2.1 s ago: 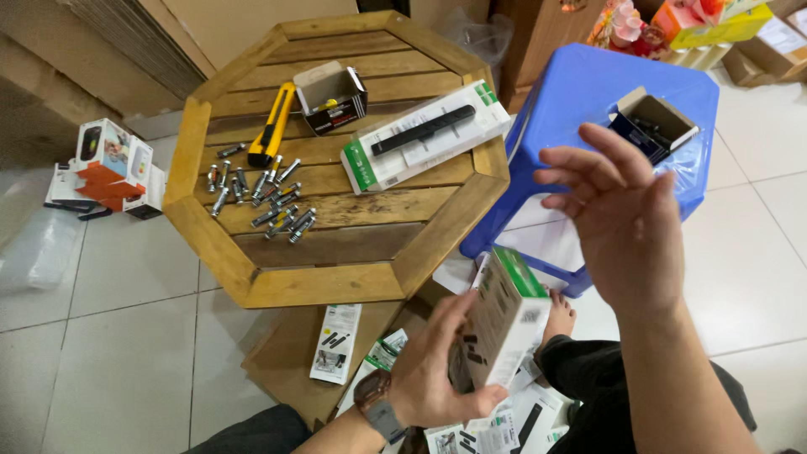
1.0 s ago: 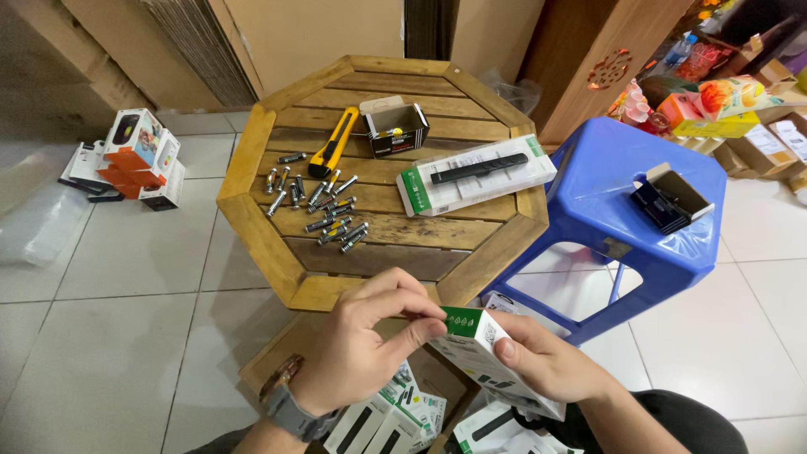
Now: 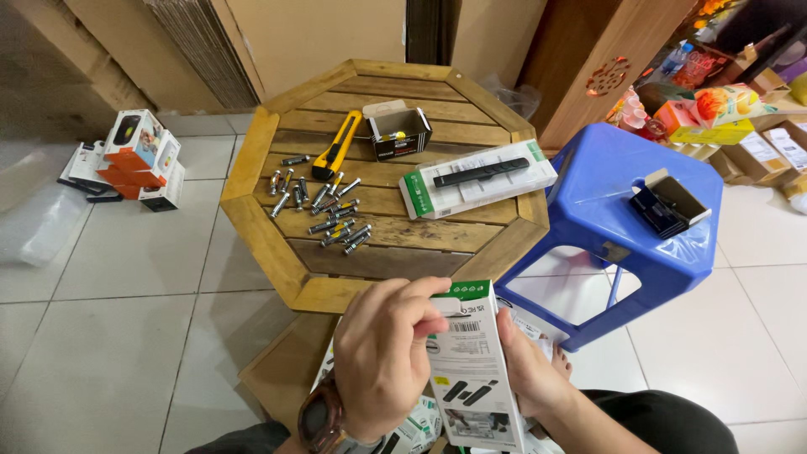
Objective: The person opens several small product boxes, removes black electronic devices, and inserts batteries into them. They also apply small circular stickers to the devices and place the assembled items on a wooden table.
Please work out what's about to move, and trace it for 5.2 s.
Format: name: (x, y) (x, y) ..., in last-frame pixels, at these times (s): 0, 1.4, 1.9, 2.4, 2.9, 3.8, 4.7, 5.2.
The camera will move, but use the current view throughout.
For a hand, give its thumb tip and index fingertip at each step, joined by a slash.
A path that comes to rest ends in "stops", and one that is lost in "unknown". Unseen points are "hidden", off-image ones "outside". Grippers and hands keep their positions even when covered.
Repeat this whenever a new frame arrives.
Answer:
white and green product box: (475, 366) (505, 261) (508, 246) (514, 245) (510, 254) (504, 254) (492, 220) (487, 192)
clear tray with black presenter: hidden (404, 254) (402, 254) (366, 219) (450, 225) (512, 241) (497, 210) (491, 180)
small white paper slip: hidden hidden hidden (409, 284) (409, 284) (381, 271) hidden hidden
left hand: (429, 314)/(425, 309) (403, 264)/(404, 260) (383, 252)/(401, 240) (291, 230)/(302, 212) (374, 231)/(383, 216) (381, 276)/(371, 269) (426, 319)/(431, 306) (380, 406)/(393, 386)
right hand: (507, 316)/(445, 315) (483, 299)/(481, 224) (477, 294)/(472, 219) (475, 287)/(467, 223) (469, 275)/(525, 212) (478, 277)/(478, 208) (473, 243)/(470, 211) (470, 262)/(480, 256)

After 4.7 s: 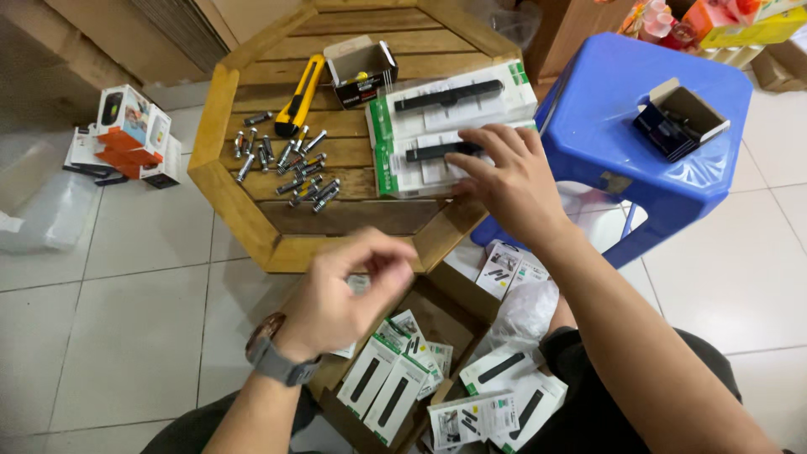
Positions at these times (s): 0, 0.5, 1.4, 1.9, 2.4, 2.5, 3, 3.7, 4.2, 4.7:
white and green product box: (454, 161) (457, 127) stops
clear tray with black presenter: (456, 149) (457, 114) stops
white and green product box: (367, 377) (373, 382) (447, 233) (432, 252) (472, 297) (474, 301) (468, 311) (457, 315) (446, 320) (484, 249)
left hand: (402, 273)/(407, 260) (391, 357)/(403, 337) (384, 245)/(367, 194) (416, 317)/(405, 214) (421, 286)/(422, 243) (419, 288)/(416, 251) (419, 296)/(405, 277) (405, 257)/(393, 260) (387, 256)/(377, 260) (406, 263)/(391, 235)
right hand: (458, 189)/(450, 154) (455, 210)/(467, 202) (630, 154)/(486, 200) (436, 316)/(457, 203) (501, 279)/(442, 253) (495, 284)/(437, 260) (492, 298)/(430, 273) (468, 286)/(411, 279) (481, 259)/(411, 277) (446, 298)/(468, 195)

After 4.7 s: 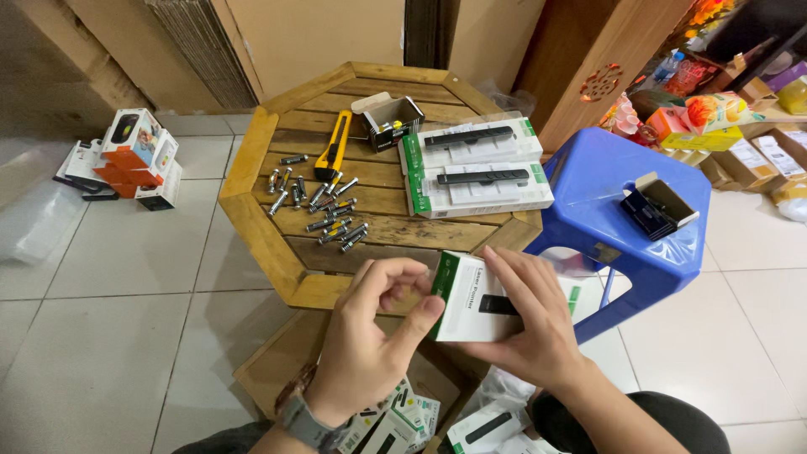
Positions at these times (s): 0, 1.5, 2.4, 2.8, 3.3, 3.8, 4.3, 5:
white and green product box: (507, 300) (516, 244) (475, 259) (472, 264) (488, 238) (479, 227) stops
clear tray with black presenter: hidden (353, 222) (472, 249) (473, 255) (484, 229) (468, 217) stops
white and green product box: (346, 353) (346, 353) (346, 353) (346, 353) (346, 353) (346, 353) (355, 354) (534, 392)
left hand: (435, 306)/(421, 279) (294, 226)/(310, 221) (429, 249)/(407, 220) (422, 272)/(390, 223) (442, 270)/(441, 209) (410, 383)/(404, 375) (348, 399)/(329, 343) (429, 411)/(459, 326)
right hand: (458, 345)/(489, 249) (491, 281)/(498, 202) (475, 295)/(464, 213) (479, 300)/(461, 219) (483, 274)/(478, 215) (485, 272)/(487, 267) (469, 285)/(482, 282) (494, 397)/(447, 343)

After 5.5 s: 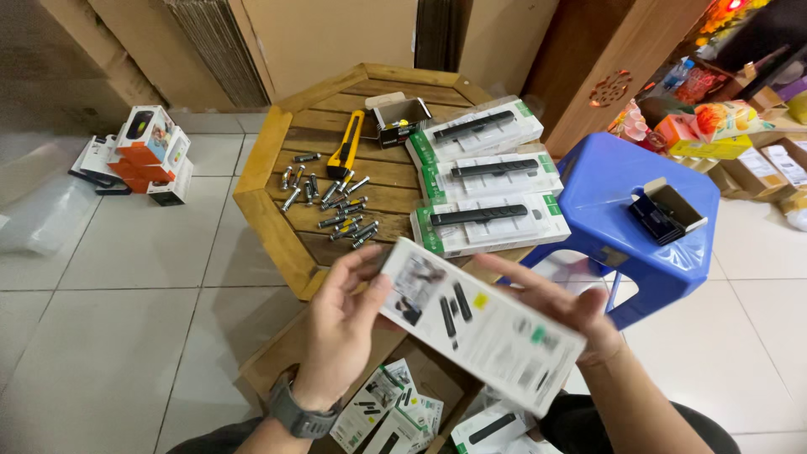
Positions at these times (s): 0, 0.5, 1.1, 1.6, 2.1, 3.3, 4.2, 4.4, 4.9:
white and green product box: (479, 325) (525, 335) (487, 375) (492, 373) (456, 378) (496, 307) (475, 277) (475, 277) (484, 277)
clear tray with black presenter: hidden hidden hidden hidden hidden hidden (386, 243) (373, 244) (329, 232)
left hand: (384, 282)/(382, 253) (447, 330)/(414, 265) (441, 351)/(440, 316) (436, 346)/(437, 328) (413, 303)/(405, 306) (431, 315)/(426, 302) (340, 250)/(367, 235) (355, 251)/(378, 250) (310, 236)/(320, 239)
right hand: (589, 324)/(482, 250) (556, 324)/(481, 278) (512, 351)/(449, 340) (503, 361)/(442, 342) (484, 341)/(415, 362) (457, 339)/(463, 271) (445, 311)/(472, 231) (449, 312)/(471, 230) (456, 314)/(483, 234)

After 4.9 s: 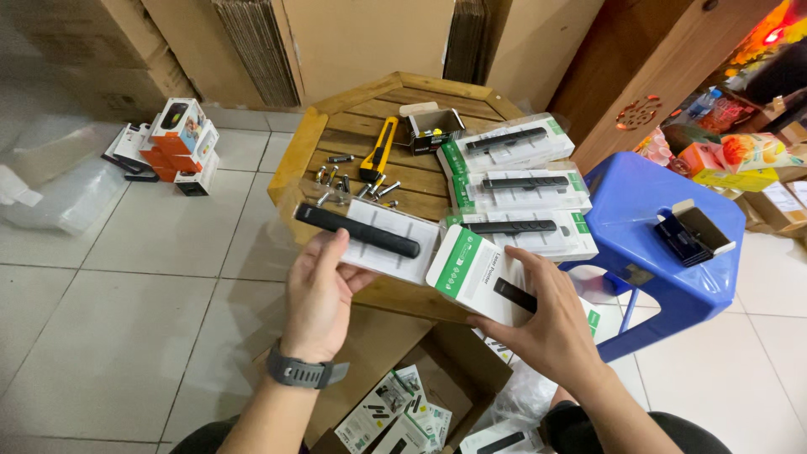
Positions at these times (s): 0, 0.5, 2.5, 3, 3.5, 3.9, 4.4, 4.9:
white and green product box: (509, 289) (452, 294) (435, 284) stops
clear tray with black presenter: (359, 232) (342, 233) hidden hidden (442, 277) stops
sheet of round holographic stickers: hidden hidden outside outside outside (369, 400) (500, 340) (486, 357)
left hand: (339, 235)/(348, 238) (317, 241)/(331, 242) outside outside outside (393, 425)/(317, 317) (505, 339)/(502, 275) (493, 339)/(484, 295)
right hand: (476, 324)/(508, 247) (416, 336)/(444, 248) unknown

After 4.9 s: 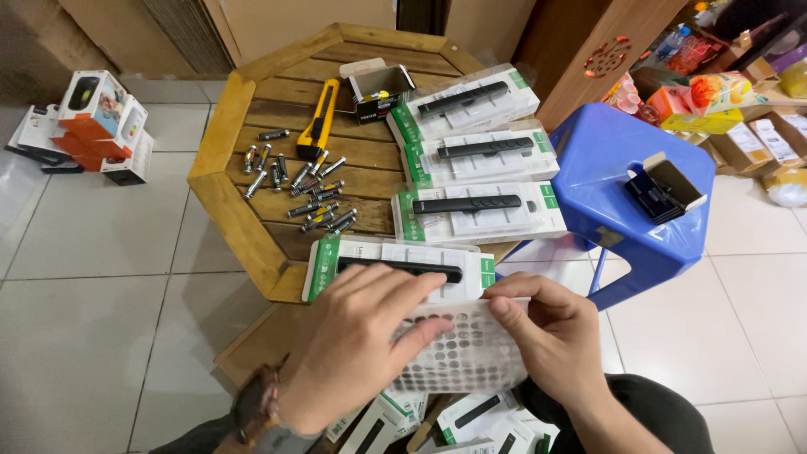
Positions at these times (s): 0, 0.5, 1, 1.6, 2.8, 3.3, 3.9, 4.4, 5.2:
sheet of round holographic stickers: (454, 348) (458, 365) (455, 362) (455, 369) (460, 370) (458, 369) (452, 374) (384, 441) (376, 411)
left hand: (456, 336)/(445, 287) (453, 345)/(441, 341) (444, 331)/(440, 325) (456, 327)/(454, 320) (446, 321)/(459, 296) (435, 318)/(464, 283) (412, 301)/(404, 235) (352, 248)/(344, 199) (330, 238)/(316, 190)
right hand: (497, 299)/(489, 292) (491, 326)/(481, 321) (499, 313)/(480, 311) (492, 311)/(480, 316) (495, 310)/(481, 317) (501, 305)/(487, 311) (490, 316)/(478, 322) (422, 416)/(411, 400) (402, 281)/(409, 258)

